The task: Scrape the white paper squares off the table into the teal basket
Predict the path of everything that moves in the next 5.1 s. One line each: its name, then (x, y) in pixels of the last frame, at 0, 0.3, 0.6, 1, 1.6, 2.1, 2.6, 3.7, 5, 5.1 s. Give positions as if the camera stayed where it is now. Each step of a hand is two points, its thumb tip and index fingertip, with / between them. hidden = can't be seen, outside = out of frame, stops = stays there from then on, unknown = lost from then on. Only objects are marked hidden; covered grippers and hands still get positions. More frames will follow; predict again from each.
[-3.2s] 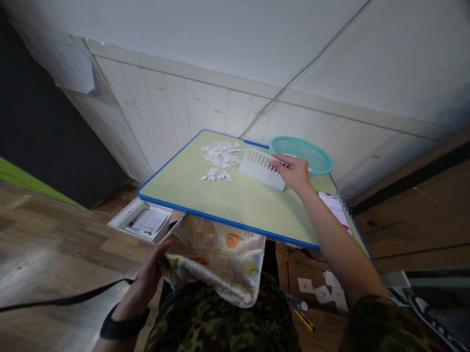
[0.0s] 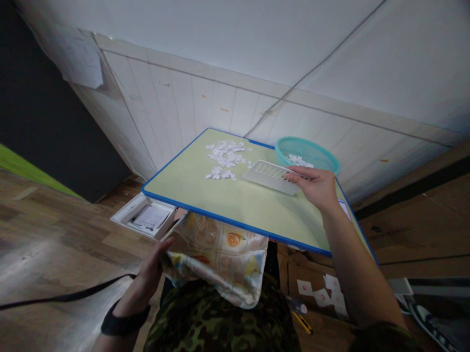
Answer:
white slotted plastic scraper: (270, 177) (265, 179) (257, 194) (251, 192) (241, 214) (249, 182) (234, 157) (240, 160) (253, 159) (257, 159)
right hand: (286, 176)/(286, 170) (281, 184)/(279, 179) (277, 199)/(271, 194) (272, 198)/(265, 193) (269, 217)/(258, 215) (265, 180)/(261, 175) (241, 148)/(241, 143) (244, 153)/(242, 147) (258, 147)/(255, 143) (262, 146)/(258, 142)

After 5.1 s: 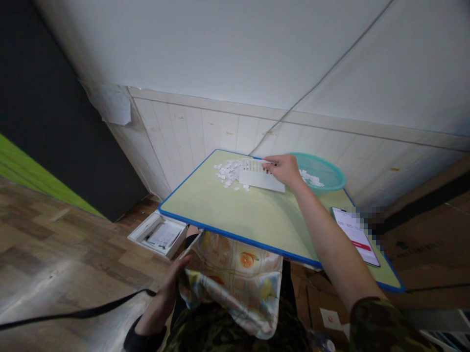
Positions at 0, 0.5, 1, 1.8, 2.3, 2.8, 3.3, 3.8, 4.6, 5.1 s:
white slotted plastic scraper: (261, 176) (253, 180) (257, 177) (246, 180) (255, 183) (253, 184) (251, 189) (253, 189) (256, 185) (259, 195)
right hand: (265, 164)/(261, 161) (256, 170)/(254, 165) (263, 165)/(261, 162) (251, 171)/(248, 167) (255, 172)/(254, 168) (257, 174)/(256, 170) (256, 180)/(254, 176) (257, 179)/(255, 175) (261, 177)/(260, 172) (264, 184)/(262, 180)

